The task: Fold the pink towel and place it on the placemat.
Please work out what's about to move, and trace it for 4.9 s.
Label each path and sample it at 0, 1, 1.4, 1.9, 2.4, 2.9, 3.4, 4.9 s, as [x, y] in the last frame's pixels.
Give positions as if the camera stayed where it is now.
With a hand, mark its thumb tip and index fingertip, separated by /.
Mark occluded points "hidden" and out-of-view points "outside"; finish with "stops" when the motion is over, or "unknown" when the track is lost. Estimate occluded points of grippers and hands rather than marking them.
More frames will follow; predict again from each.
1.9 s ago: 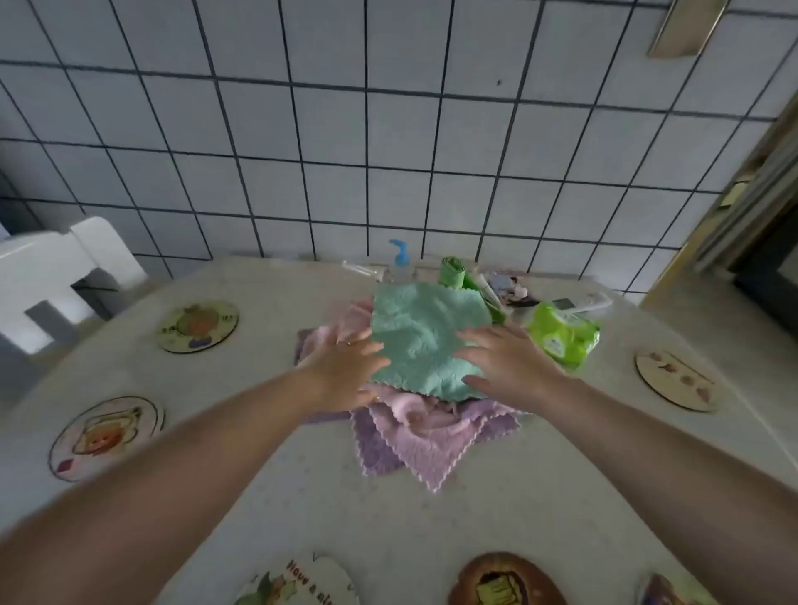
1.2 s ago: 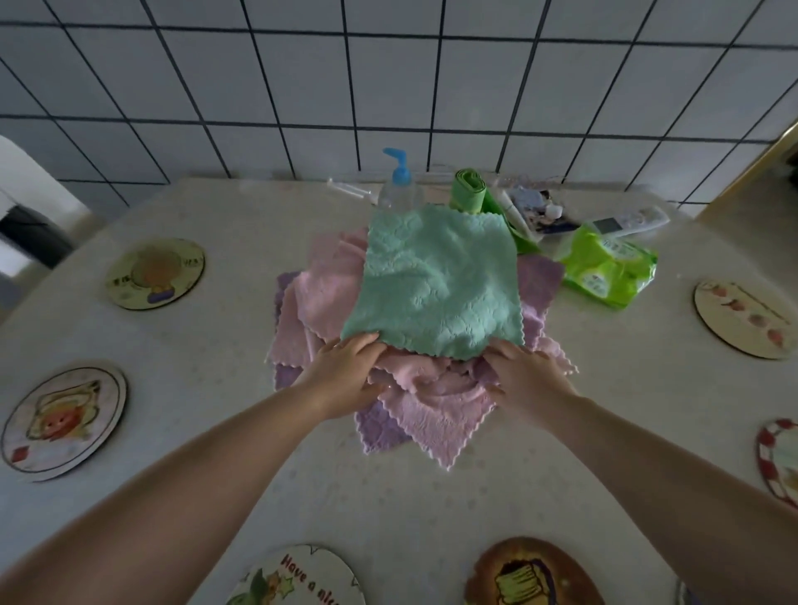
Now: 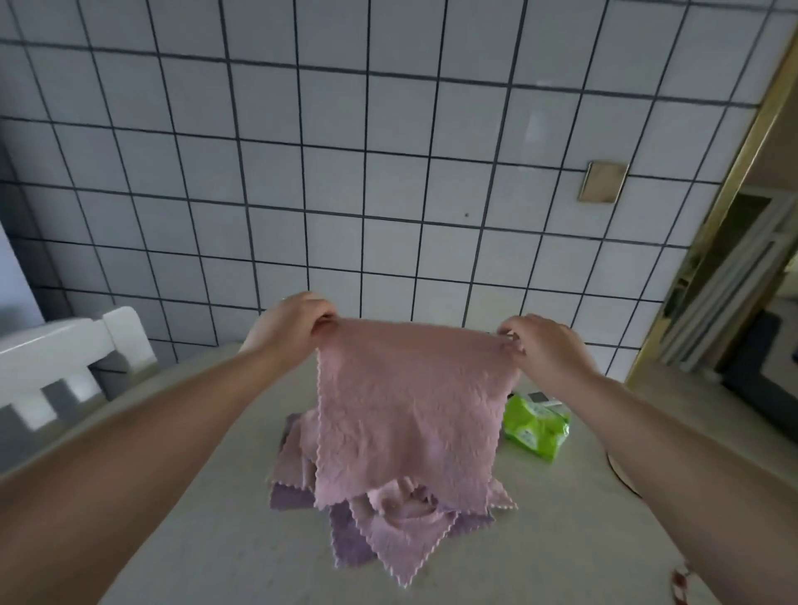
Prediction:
pink towel with green reverse: [411, 409] outside outside outside outside outside outside outside
left hand: [335, 317]/[337, 317] [205, 598]/outside outside outside outside outside outside outside
right hand: [506, 341]/[500, 330] [461, 598]/[452, 597] outside outside outside outside outside outside

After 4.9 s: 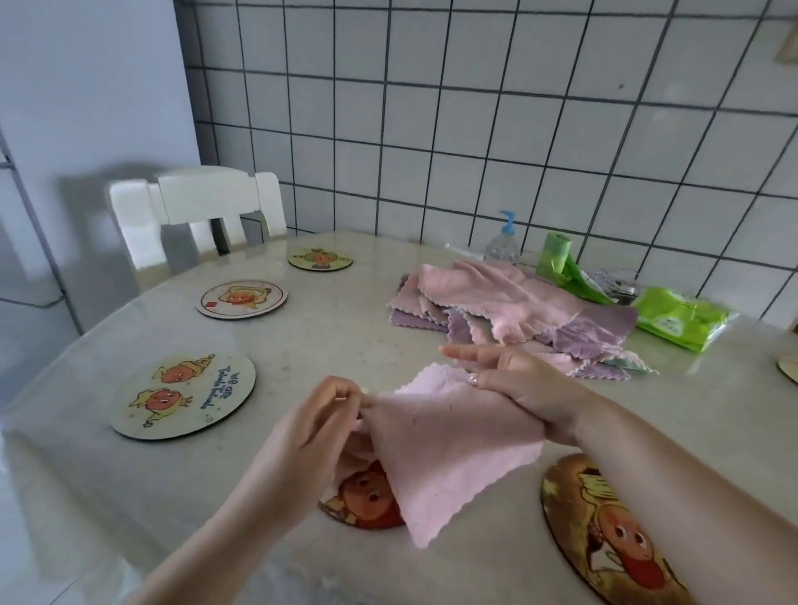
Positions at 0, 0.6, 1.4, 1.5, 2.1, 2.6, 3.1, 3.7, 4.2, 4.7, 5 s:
pink towel with green reverse: [443, 437] [402, 464] [388, 470] [387, 471] [393, 491] [398, 394] [398, 406] stops
left hand: [354, 395]/[369, 412] [360, 403]/[381, 369] [320, 456]/[351, 418] [321, 455]/[354, 427] [325, 528]/[363, 511] [357, 380]/[356, 338] [360, 376]/[362, 362] [363, 381]/[368, 372] [365, 362]/[368, 332] [371, 406]/[354, 365] [364, 395]/[373, 366]
right hand: [464, 379]/[436, 354] [420, 420]/[407, 395] [439, 484]/[450, 417] [436, 494]/[438, 419] [462, 534]/[430, 517] [448, 386]/[450, 410] [423, 376]/[443, 347] [433, 376]/[447, 392] [423, 356]/[429, 338] [409, 409]/[436, 366] [422, 404]/[437, 351]

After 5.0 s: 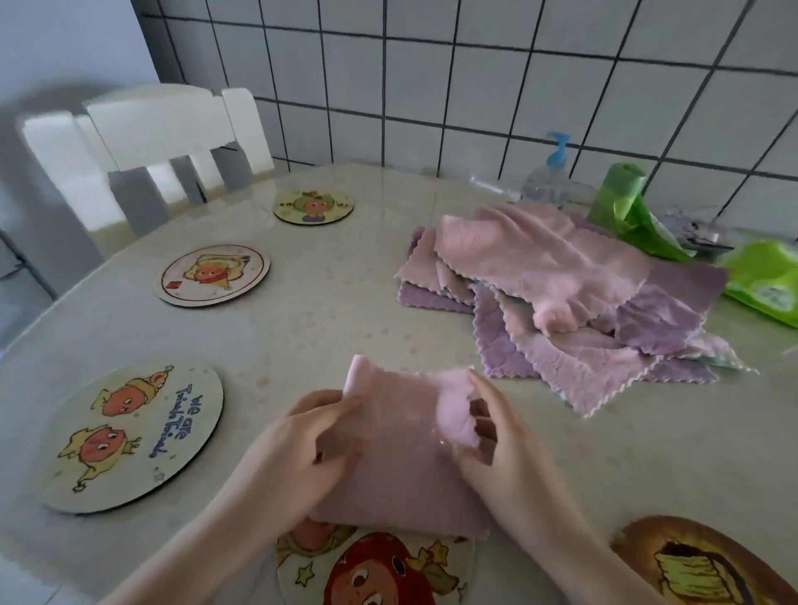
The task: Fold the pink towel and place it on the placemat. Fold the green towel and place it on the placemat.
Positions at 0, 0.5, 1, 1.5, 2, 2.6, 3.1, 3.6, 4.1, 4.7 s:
pink towel with green reverse: [405, 447] [382, 311] [303, 216] [318, 189] [320, 202] [313, 202] stops
green towel with pink reverse: [546, 262] [546, 262] [546, 262] [546, 262] [546, 262] [546, 262] [546, 262] [546, 262] [537, 257] [536, 192]
left hand: [361, 437]/[374, 391] [325, 300]/[327, 270] [274, 199]/[283, 182] [294, 181]/[307, 168] [312, 187]/[319, 190] [329, 187]/[339, 200] [440, 262]/[456, 273] [505, 326]/[511, 304] [527, 298]/[541, 277] [622, 157]/[639, 148]
right hand: [440, 444]/[461, 368] [436, 296]/[431, 265] [342, 205]/[336, 203] [337, 176]/[337, 176] [327, 208]/[332, 189] [334, 202]/[349, 201] [478, 300]/[478, 271] [566, 367]/[544, 325] [548, 311]/[537, 273] [653, 166]/[625, 151]

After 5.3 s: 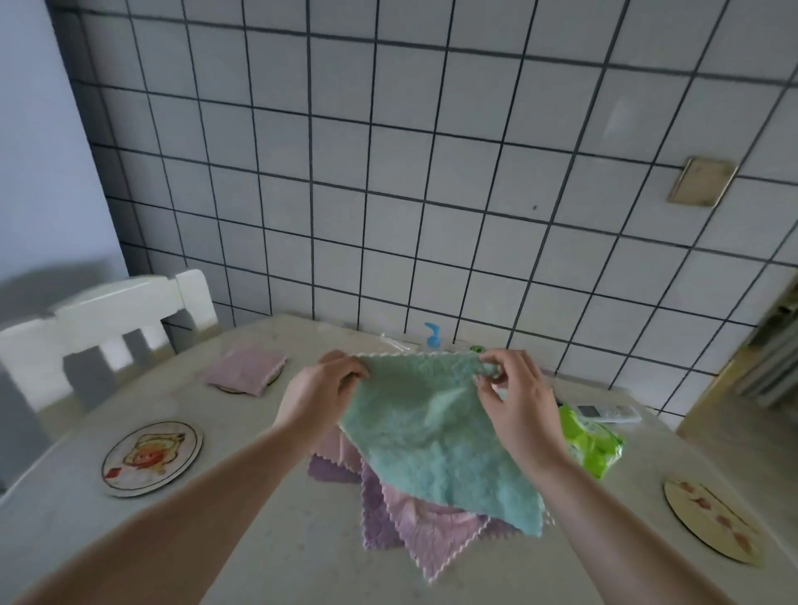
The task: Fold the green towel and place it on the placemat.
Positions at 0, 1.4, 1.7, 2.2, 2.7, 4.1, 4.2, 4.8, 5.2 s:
green towel with pink reverse: [436, 430] [346, 579] outside [349, 601] [349, 590] [337, 589] [337, 589] [338, 586] outside
left hand: [353, 376]/[368, 374] outside outside outside [245, 579]/[239, 569] outside/[269, 586] outside outside outside
right hand: [478, 377]/[479, 361] outside outside outside [415, 604]/outside outside outside [324, 594]/[332, 594] [328, 598]/[329, 589]

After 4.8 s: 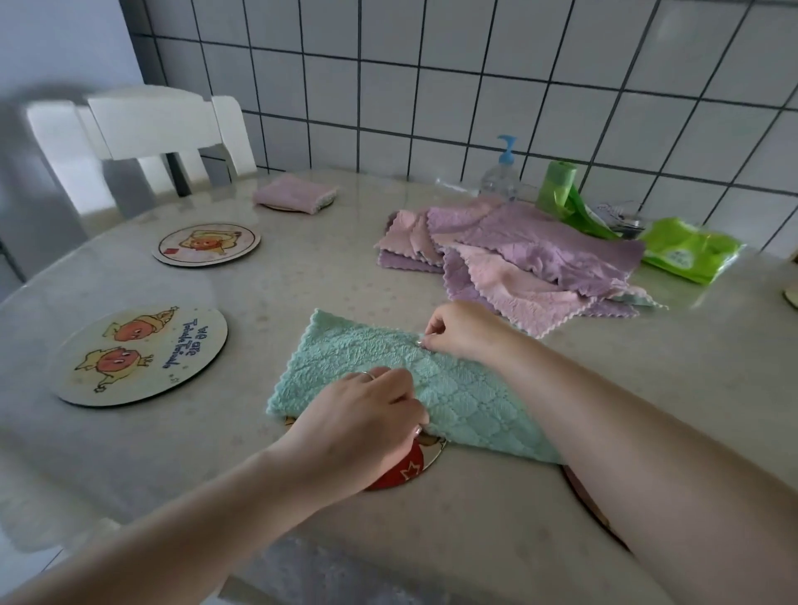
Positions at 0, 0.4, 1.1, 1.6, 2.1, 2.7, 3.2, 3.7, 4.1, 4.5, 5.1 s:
green towel with pink reverse: [418, 380] [432, 385] [419, 428] [427, 443] [438, 456] [438, 420] [435, 398] [442, 404] [428, 401] [434, 399] [332, 295]
left hand: [411, 435]/[420, 435] [364, 388]/[375, 382] [361, 385]/[359, 326] [346, 447]/[383, 438] [374, 497]/[416, 468] [392, 409]/[377, 407] [404, 367]/[372, 279] [435, 372]/[441, 331] [422, 392]/[401, 334] [393, 400]/[393, 358] [273, 297]/[280, 255]
right hand: [422, 340]/[428, 347] [440, 310]/[441, 302] [466, 388]/[448, 356] [494, 453]/[459, 447] [525, 496]/[479, 466] [497, 415]/[530, 463] [482, 371]/[499, 405] [448, 361]/[444, 332] [446, 403]/[454, 350] [480, 406]/[476, 370] [381, 307]/[369, 275]

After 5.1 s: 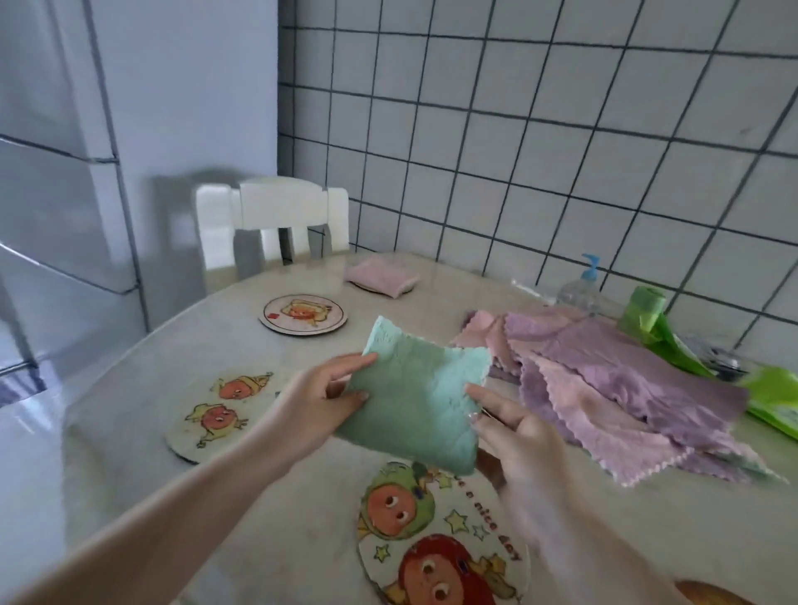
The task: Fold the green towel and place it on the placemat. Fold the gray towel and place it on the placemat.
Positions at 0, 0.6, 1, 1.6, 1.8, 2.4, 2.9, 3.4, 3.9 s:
green towel with pink reverse: [418, 397] [315, 298] [309, 308] [319, 311] [304, 308] stops
gray towel with purple reverse: [636, 374] [636, 374] [636, 374] [636, 374] [636, 374] [636, 374] [601, 373] [610, 326] [565, 307]
left hand: [366, 390]/[380, 352] [284, 283]/[300, 268] [283, 293]/[298, 281] [310, 310]/[313, 297] [337, 303]/[347, 301] [534, 367]/[538, 369] [592, 391]/[599, 386] [624, 294]/[645, 292] [641, 121]/[651, 116]
right hand: [466, 422]/[461, 389] [338, 299]/[334, 281] [324, 309]/[321, 295] [322, 317]/[323, 302] [349, 321]/[345, 307] [569, 395]/[565, 371] [615, 408]/[617, 394] [745, 343]/[740, 288] outside

